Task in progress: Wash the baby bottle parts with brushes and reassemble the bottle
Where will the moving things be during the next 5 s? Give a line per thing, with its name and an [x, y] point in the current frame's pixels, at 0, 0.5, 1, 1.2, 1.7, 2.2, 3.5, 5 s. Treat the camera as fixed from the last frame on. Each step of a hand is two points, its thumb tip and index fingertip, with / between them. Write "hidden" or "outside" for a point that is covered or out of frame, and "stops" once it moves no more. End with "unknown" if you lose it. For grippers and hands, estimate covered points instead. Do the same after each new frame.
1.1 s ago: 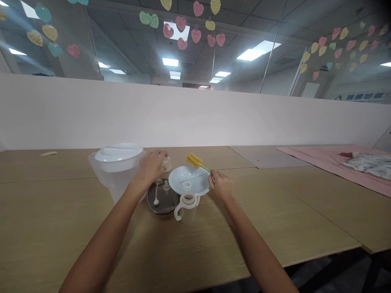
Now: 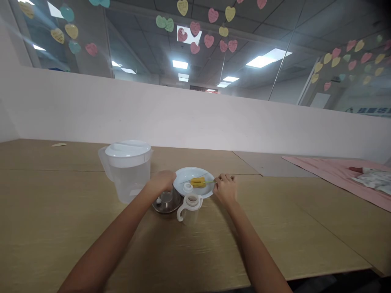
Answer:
yellow sponge brush with green handle: [206, 182] [204, 186] [210, 177] [215, 174] [212, 175] [210, 177] [218, 160] [222, 172]
clear baby bottle with white handles: [191, 208] [191, 208] [191, 208] [191, 208] [191, 208] [191, 208] [205, 217] [176, 165]
white bottle collar ring: [188, 186] [186, 186] [187, 173] [193, 174] [172, 174] [170, 180] [169, 186] [169, 186]
left hand: [172, 192]/[176, 184] [189, 192]/[186, 190] [189, 181]/[190, 171] [195, 181]/[198, 169] [171, 178]/[170, 172] [167, 185]/[173, 180] [210, 228]/[218, 212] [186, 171]/[193, 163]
right hand: [218, 183]/[215, 183] [215, 184]/[213, 187] [224, 182]/[220, 184] [225, 182]/[221, 185] [224, 181]/[222, 185] [223, 181]/[221, 186] [225, 175]/[223, 167] [238, 173]/[237, 178]

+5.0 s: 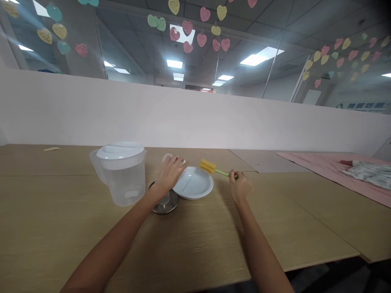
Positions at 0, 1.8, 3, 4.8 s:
yellow sponge brush with green handle: [218, 171] [216, 194] stops
clear baby bottle with white handles: [172, 165] [196, 207] stops
thin wire straw brush: [188, 181] [188, 181] [208, 138] [196, 153]
left hand: [182, 171]/[189, 163] [167, 183]/[165, 182] [190, 163]/[192, 165] [191, 164]/[192, 170]
right hand: [234, 171]/[233, 176] [202, 165]/[193, 163] [201, 149]/[199, 149] [201, 146]/[204, 159]

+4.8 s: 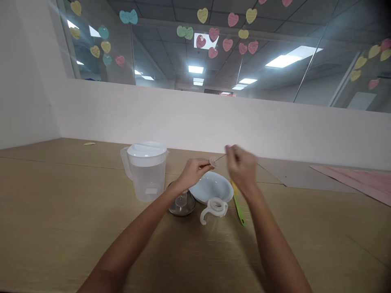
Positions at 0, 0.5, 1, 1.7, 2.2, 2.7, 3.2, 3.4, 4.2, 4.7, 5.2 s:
white bottle collar ring: [185, 189] [185, 189] [185, 189] [185, 189] [186, 186] [185, 187] [185, 187] [185, 187] [188, 168] [213, 164] [213, 167]
clear nipple with weighted straw: [212, 163] [213, 160] [207, 163] [214, 170] [214, 184] [217, 179] [220, 165] [212, 174] [220, 200] [221, 204] [221, 204]
thin wire straw brush: [222, 156] [253, 159] hidden hidden hidden hidden hidden hidden hidden hidden hidden
left hand: [214, 168]/[213, 173] [215, 165]/[216, 167] [209, 167]/[209, 169] [193, 189]/[193, 182] [185, 193]/[186, 188] [178, 194]/[182, 189] [181, 190]/[186, 188] [187, 187]/[186, 189] [188, 165]/[187, 167] [215, 167]/[214, 170] [212, 165]/[215, 165]
right hand: [227, 149]/[229, 163] [267, 152]/[270, 162] [210, 170]/[206, 168] [215, 175]/[211, 174] [219, 190]/[215, 189] [219, 186]/[217, 181] [219, 172]/[220, 167] [212, 183]/[212, 176] [218, 194]/[211, 178] [203, 166]/[203, 157] [203, 175]/[201, 156]

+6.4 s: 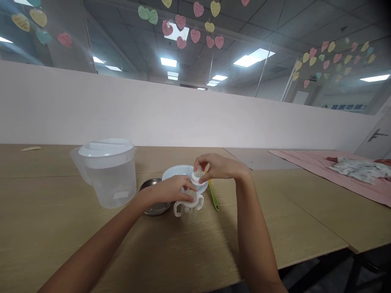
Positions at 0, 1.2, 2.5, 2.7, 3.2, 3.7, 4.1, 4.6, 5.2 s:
clear dome bottle cap: hidden hidden hidden hidden hidden hidden [180, 166] [192, 189] [190, 190]
white bottle collar ring: [198, 177] [189, 197] [189, 195] [189, 195] [189, 195] [190, 195] [190, 195] [193, 198] [191, 199]
left hand: [195, 200]/[199, 196] [187, 214]/[193, 198] [185, 214]/[182, 204] [185, 213]/[191, 198] [183, 213]/[196, 182] unknown
right hand: [201, 182]/[198, 174] [185, 190]/[188, 193] [183, 196]/[190, 191] [189, 197]/[189, 181] [185, 198]/[192, 184] [183, 202]/[192, 184] [182, 202]/[196, 178] [183, 200]/[196, 178] [184, 199]/[193, 181]

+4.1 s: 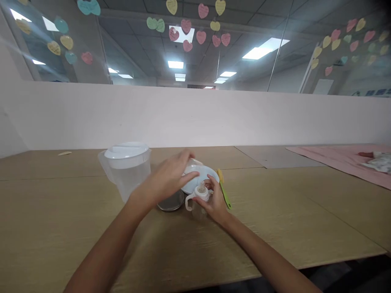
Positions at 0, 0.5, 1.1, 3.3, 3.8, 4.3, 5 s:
clear dome bottle cap: [191, 164] [204, 186] [202, 188] [190, 162] hidden hidden hidden
left hand: [194, 172]/[192, 161] [208, 191]/[206, 190] [205, 195]/[211, 173] [188, 169]/[194, 157] unknown

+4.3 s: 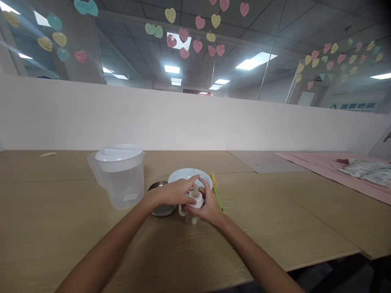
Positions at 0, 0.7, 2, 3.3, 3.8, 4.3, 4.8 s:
white bottle collar ring: [195, 199] [197, 197] [191, 163] [186, 164] [186, 165] [186, 167] [189, 170]
clear nipple with weighted straw: hidden hidden [194, 197] [197, 186] [204, 183] stops
left hand: [195, 203]/[201, 177] [200, 196]/[202, 174] [184, 158]/[188, 151] [179, 159]/[186, 157] [180, 160]/[186, 158] [180, 161]/[186, 160] [185, 165]/[191, 164]

